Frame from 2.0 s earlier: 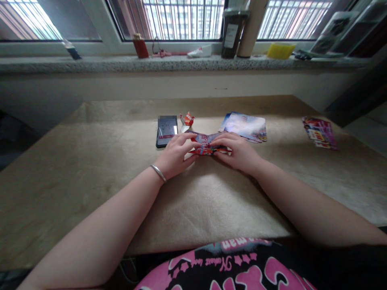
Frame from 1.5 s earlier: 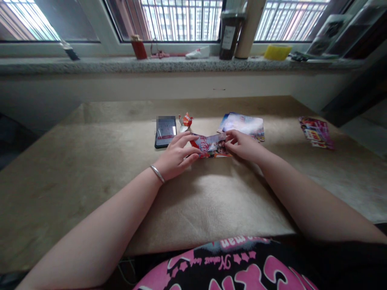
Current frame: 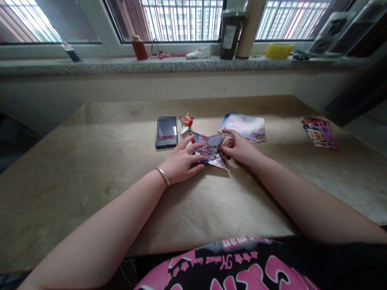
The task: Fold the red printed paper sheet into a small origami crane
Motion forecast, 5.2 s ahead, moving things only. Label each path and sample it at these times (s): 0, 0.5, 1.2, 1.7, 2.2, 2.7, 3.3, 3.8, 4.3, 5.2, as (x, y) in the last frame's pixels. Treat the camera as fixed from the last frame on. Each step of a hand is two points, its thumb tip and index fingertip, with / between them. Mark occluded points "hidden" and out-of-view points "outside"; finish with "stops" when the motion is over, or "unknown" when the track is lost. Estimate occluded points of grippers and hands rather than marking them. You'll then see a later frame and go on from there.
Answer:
red printed paper sheet: (212, 150) (211, 150) (208, 141) (209, 141) (205, 143) (201, 142) (203, 140) (205, 144) (205, 139) (201, 146)
left hand: (202, 167)/(208, 160) (198, 165)/(207, 151) (204, 157)/(178, 118) (202, 152)/(181, 120) (199, 148)/(192, 133) (197, 147)/(185, 126) (198, 147)/(195, 141) (199, 150)/(197, 144) (199, 146)/(190, 129) (201, 152)/(188, 130)
right hand: (221, 149)/(220, 132) (219, 146)/(221, 135) (221, 141)/(220, 140) (224, 146)/(220, 141) (219, 147)/(214, 145) (213, 149)/(209, 142) (213, 145)/(212, 142) (212, 147)/(210, 145) (213, 143)/(212, 140) (208, 155)/(204, 143)

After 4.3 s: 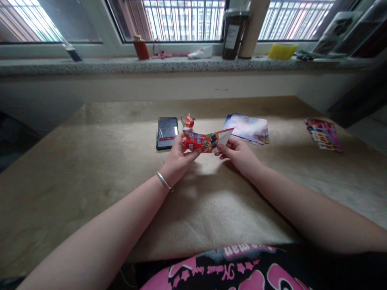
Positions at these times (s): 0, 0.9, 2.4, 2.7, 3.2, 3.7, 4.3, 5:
red printed paper sheet: (207, 142) (204, 149) (207, 147) (206, 141) (208, 140) (208, 145) (206, 145) (204, 144)
left hand: (202, 149)/(193, 131) (204, 154)/(190, 132) (203, 151)/(203, 148) (205, 151)/(203, 147) (202, 148)/(203, 147) (206, 152)/(208, 152) (209, 156)/(208, 153) (207, 156)/(207, 156)
right hand: (216, 146)/(215, 142) (210, 158)/(206, 145) (214, 153)/(212, 150) (216, 146)/(215, 142) (218, 145)/(219, 143) (212, 150)/(213, 150) (208, 153)/(210, 151) (208, 153)/(210, 148)

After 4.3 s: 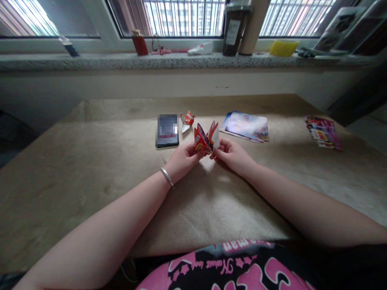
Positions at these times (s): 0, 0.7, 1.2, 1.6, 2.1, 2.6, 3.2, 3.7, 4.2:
left hand: (209, 153)/(208, 150) (207, 154)/(207, 153) (207, 152)/(206, 152) (205, 148)/(205, 147) (205, 151)/(206, 152) (205, 155)/(207, 154) (204, 154)/(206, 154) (204, 152)/(203, 152) (199, 149)/(199, 142)
right hand: (208, 151)/(211, 148) (209, 150)/(210, 145) (210, 149)/(212, 145) (211, 149)/(212, 143) (208, 151)/(209, 146) (207, 156)/(208, 150) (207, 154)/(208, 149) (207, 147)/(209, 144) (211, 146)/(214, 133)

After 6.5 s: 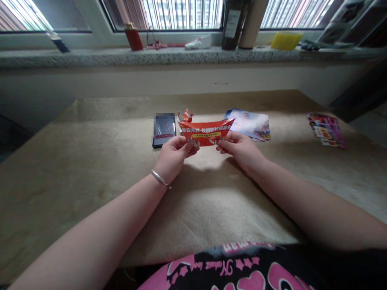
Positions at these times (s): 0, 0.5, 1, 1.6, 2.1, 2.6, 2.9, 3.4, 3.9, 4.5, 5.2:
red printed paper sheet: (207, 134) (208, 138) (208, 141) (208, 143) (207, 143) (207, 142) (206, 142) (204, 138) (202, 142) (205, 141) (204, 144)
left hand: (197, 141)/(191, 144) (202, 145)/(189, 139) (204, 146)/(197, 144) (209, 153)/(203, 150) (210, 155)/(202, 147) (212, 156)/(204, 146) (210, 155)/(204, 146) (205, 151)/(202, 151) (209, 154)/(204, 154) (208, 153)/(204, 156) (211, 158)/(206, 157)
right hand: (216, 142)/(219, 141) (216, 145)/(216, 142) (214, 147)/(219, 138) (208, 151)/(212, 149) (207, 152)/(211, 149) (204, 157)/(211, 147) (207, 153)/(210, 146) (210, 151)/(211, 146) (209, 154)/(208, 149) (211, 153)/(209, 149) (206, 157)/(207, 150)

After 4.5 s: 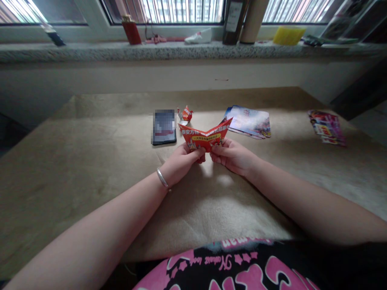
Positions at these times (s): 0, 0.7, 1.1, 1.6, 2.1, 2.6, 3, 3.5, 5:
red printed paper sheet: (206, 138) (204, 141) (208, 141) (206, 138) (200, 136) (203, 135) (207, 140) (206, 141) (208, 150)
left hand: (209, 150)/(204, 153) (211, 155)/(206, 154) (211, 151)/(205, 150) (208, 148)/(203, 151) (202, 146)/(201, 145) (201, 144)/(194, 141) (200, 150)/(192, 132) (198, 146)/(184, 127) (193, 157)/(205, 152)
right hand: (212, 150)/(209, 145) (206, 154)/(207, 147) (208, 152)/(208, 148) (210, 148)/(210, 146) (212, 142)/(214, 141) (214, 141)/(217, 131) (215, 141)/(214, 141) (217, 138)/(216, 143) (221, 165)/(221, 156)

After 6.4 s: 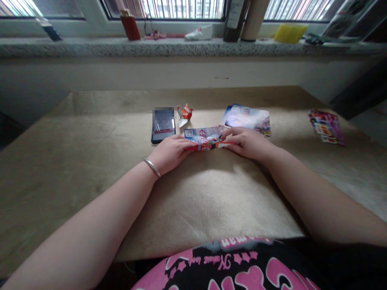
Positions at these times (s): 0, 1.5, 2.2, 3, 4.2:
left hand: (193, 149)/(198, 149) (191, 146)/(190, 123) (189, 142)/(185, 127) (188, 144)/(192, 134) (193, 146)/(196, 142)

